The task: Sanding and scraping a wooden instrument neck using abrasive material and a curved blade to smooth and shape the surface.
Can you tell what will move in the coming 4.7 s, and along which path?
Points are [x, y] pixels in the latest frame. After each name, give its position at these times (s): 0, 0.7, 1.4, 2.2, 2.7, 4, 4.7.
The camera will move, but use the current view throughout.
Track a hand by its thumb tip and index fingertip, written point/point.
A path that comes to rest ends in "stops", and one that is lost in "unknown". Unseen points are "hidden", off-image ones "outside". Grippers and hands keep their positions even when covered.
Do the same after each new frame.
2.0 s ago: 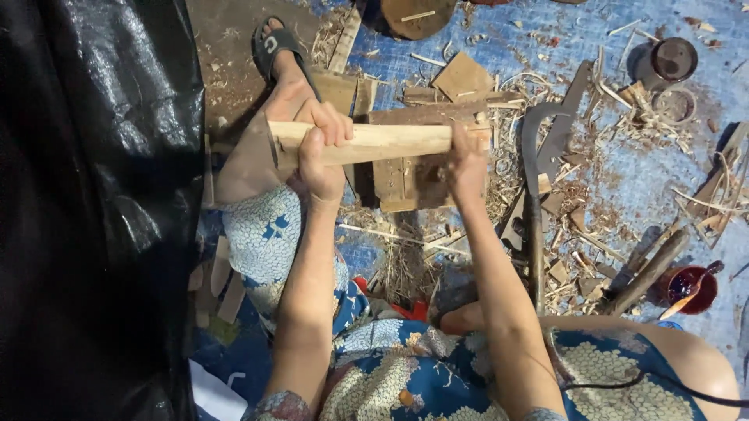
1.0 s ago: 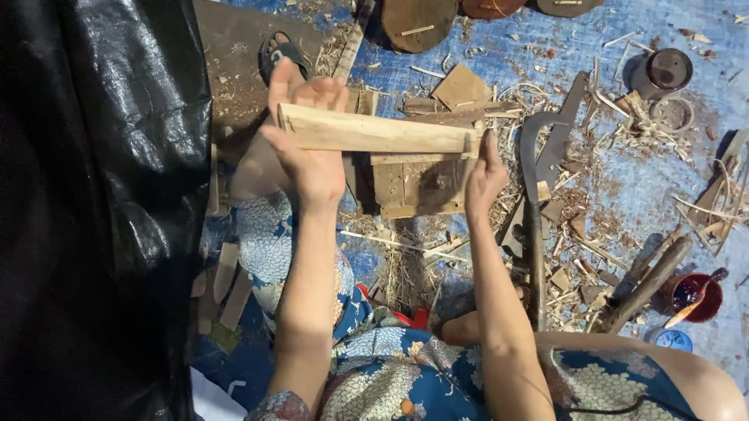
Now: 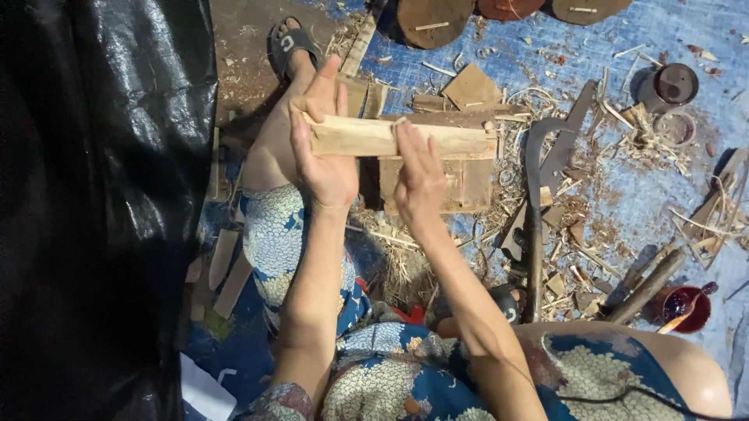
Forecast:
pale wooden instrument neck: [392, 138] [392, 142] [393, 146] [395, 142] [396, 132] [407, 134] [398, 149]
small piece of sandpaper: [398, 127] [437, 141] [419, 144] [410, 144] [437, 138] [431, 128] [411, 137]
left hand: [293, 110]/[319, 119] [267, 123]/[275, 101] [270, 138]/[282, 118] [259, 122]/[282, 110] [256, 96]/[275, 89] [324, 112]/[331, 80] [290, 124]/[313, 111]
right hand: [404, 157]/[386, 128] [448, 164]/[433, 133] [430, 175]/[421, 141] [429, 172]/[416, 139] [450, 173]/[440, 137] [430, 159]/[432, 126] [424, 165]/[418, 135]

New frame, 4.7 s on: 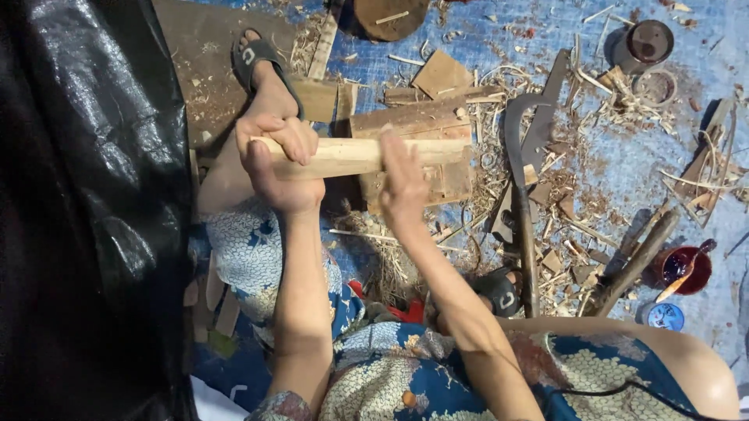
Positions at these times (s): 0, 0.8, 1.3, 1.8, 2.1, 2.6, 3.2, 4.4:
small piece of sandpaper: [386, 137] [449, 139] [397, 146] [396, 144] [453, 144] [390, 145] [377, 140] hidden
left hand: [249, 143]/[273, 126] [284, 165]/[306, 148] [261, 144]/[279, 121] [239, 146]/[257, 123] [225, 145]/[249, 125] [222, 153]/[251, 132] [217, 146]/[249, 139] [156, 159]/[184, 128]
right hand: [403, 164]/[393, 135] [445, 157]/[438, 128] [410, 167]/[403, 143] [412, 173]/[400, 145] [451, 171]/[449, 141] [400, 181]/[387, 141] [400, 157]/[383, 136] [498, 145]/[480, 136]

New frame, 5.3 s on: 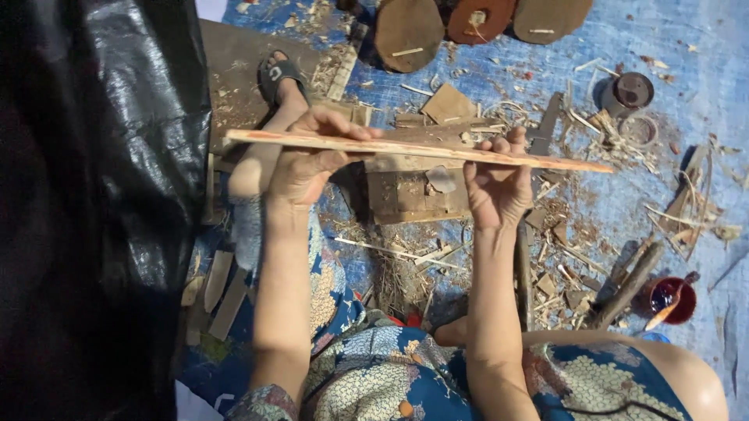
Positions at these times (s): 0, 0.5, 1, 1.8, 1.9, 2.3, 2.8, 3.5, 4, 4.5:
pale wooden instrument neck: [415, 151] [443, 146] [381, 136] [360, 117] [361, 116] [378, 103] [382, 113] [371, 103] [365, 105] [371, 111]
curved blade with long wooden handle: [524, 236] [524, 236] [524, 236] [509, 202] [511, 196] [501, 164] [445, 219] [471, 212] [485, 200] [463, 208]
left hand: [349, 153]/[344, 126] [358, 144]/[367, 127] [252, 118]/[278, 136] [303, 81]/[296, 86] [309, 79]/[299, 80] [338, 25]/[333, 23] [335, 35]/[365, 22] [329, 51]/[357, 20] [315, 55]/[342, 23] [334, 70]/[351, 59]
right hand: [527, 166]/[522, 128] [540, 151]/[526, 132] [462, 146]/[445, 152] [503, 207]/[516, 199] [504, 198]/[516, 186] [486, 163]/[496, 139] [438, 216]/[440, 205] [456, 216]/[457, 186] [480, 195]/[470, 169] [439, 197]/[431, 182]

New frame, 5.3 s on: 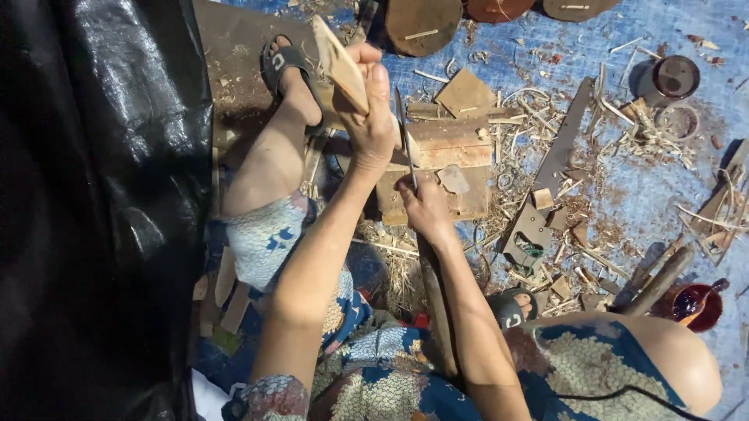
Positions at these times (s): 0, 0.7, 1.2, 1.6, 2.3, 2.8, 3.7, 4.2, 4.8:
pale wooden instrument neck: [357, 91] [376, 105] [363, 122] [365, 122] [392, 143] [391, 143] [401, 143] [387, 124] [376, 81]
curved blade with long wooden handle: [417, 196] [466, 203] [453, 212] [434, 218] [420, 233] [437, 246] [454, 229] [454, 199] [435, 198]
left hand: [379, 70]/[376, 51] [392, 90]/[383, 63] [303, 103]/[321, 36] [274, 114]/[322, 68] [371, 121]/[344, 24] [367, 121]/[330, 53] [365, 112]/[340, 31] [357, 89]/[322, 57] [399, 54]/[390, 27]
right hand: [403, 187]/[399, 187] [455, 192]/[450, 177] [436, 204]/[432, 188] [413, 210]/[405, 199] [407, 236]/[394, 220] [418, 243]/[398, 233] [437, 219]/[420, 209] [446, 198]/[440, 187] [429, 197]/[420, 189]

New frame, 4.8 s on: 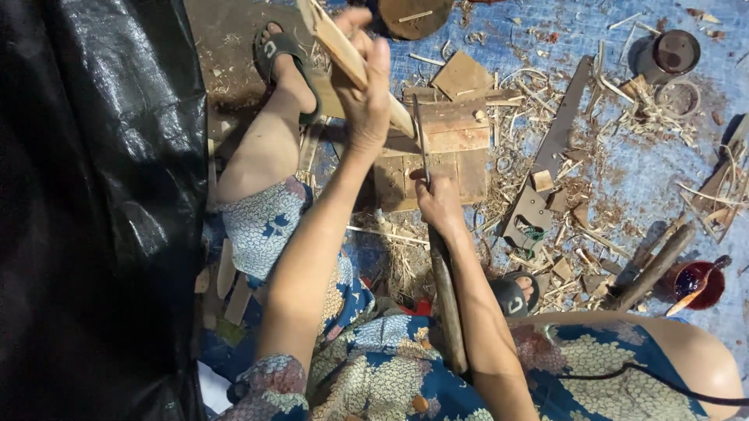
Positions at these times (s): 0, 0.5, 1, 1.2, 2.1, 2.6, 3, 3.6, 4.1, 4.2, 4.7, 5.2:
pale wooden instrument neck: [357, 72] [350, 76] [348, 63] [346, 63] [358, 76] [341, 69] [348, 70] [356, 78] [352, 82] [352, 76] [351, 74] [347, 69]
curved blade with long wooden handle: [428, 187] [468, 188] [446, 184] [431, 181] [423, 168] [405, 171] [412, 175] [424, 178] [418, 179] [417, 184] [415, 191] [422, 189]
left hand: [378, 43]/[366, 16] [366, 61]/[367, 46] [356, 34]/[355, 9] [357, 37]/[359, 13] [340, 56]/[351, 29] [345, 52]/[349, 23] [358, 48]/[362, 18] [364, 61]/[365, 32] [364, 61]/[358, 34] [372, 56]/[367, 39] [347, 62]/[351, 30] [347, 56]/[362, 17]
right hand: [422, 186]/[413, 179] [451, 170]/[448, 156] [431, 173]/[423, 170] [418, 169]/[413, 165] [417, 168]/[409, 162] [408, 171]/[401, 160] [411, 173]/[402, 162] [405, 174]/[413, 170] [409, 181]/[409, 169] [408, 187]/[411, 176] [398, 189]/[401, 195] [412, 185]/[409, 188]

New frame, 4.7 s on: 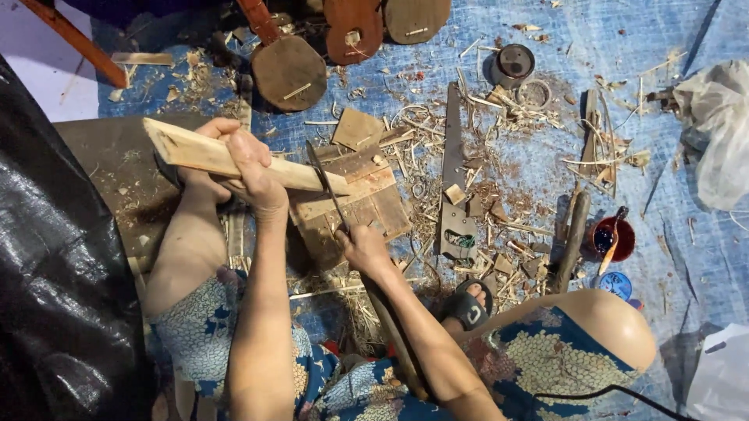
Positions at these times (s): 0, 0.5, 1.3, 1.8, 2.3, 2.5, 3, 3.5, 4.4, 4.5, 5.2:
pale wooden instrument neck: [240, 160] [237, 156] [229, 160] [229, 153] [215, 158] [225, 163] [229, 162] [226, 162] [222, 168] [227, 165] [229, 161]
curved blade with long wooden handle: [349, 234] [353, 231] [351, 233] [352, 229] [346, 225] [360, 230] [356, 226] [371, 219] [361, 223] [343, 227] [365, 223]
left hand: [231, 153]/[229, 123] [232, 145]/[235, 110] [232, 141]/[225, 119] [234, 133]/[230, 113] [216, 137]/[212, 120] [221, 141]/[215, 125] [235, 142]/[231, 124] [228, 139]/[224, 124] [226, 146]/[218, 129] [236, 147]/[223, 127] [231, 139]/[230, 125]
right hand: [332, 238]/[339, 241] [342, 231]/[342, 234] [343, 235]/[341, 237] [344, 232]/[342, 232] [333, 233]/[327, 231] [348, 229]/[344, 231] [343, 229]/[339, 231] [347, 223]/[341, 225] [332, 226]/[332, 231] [328, 227]/[327, 235] [341, 225]/[334, 230]

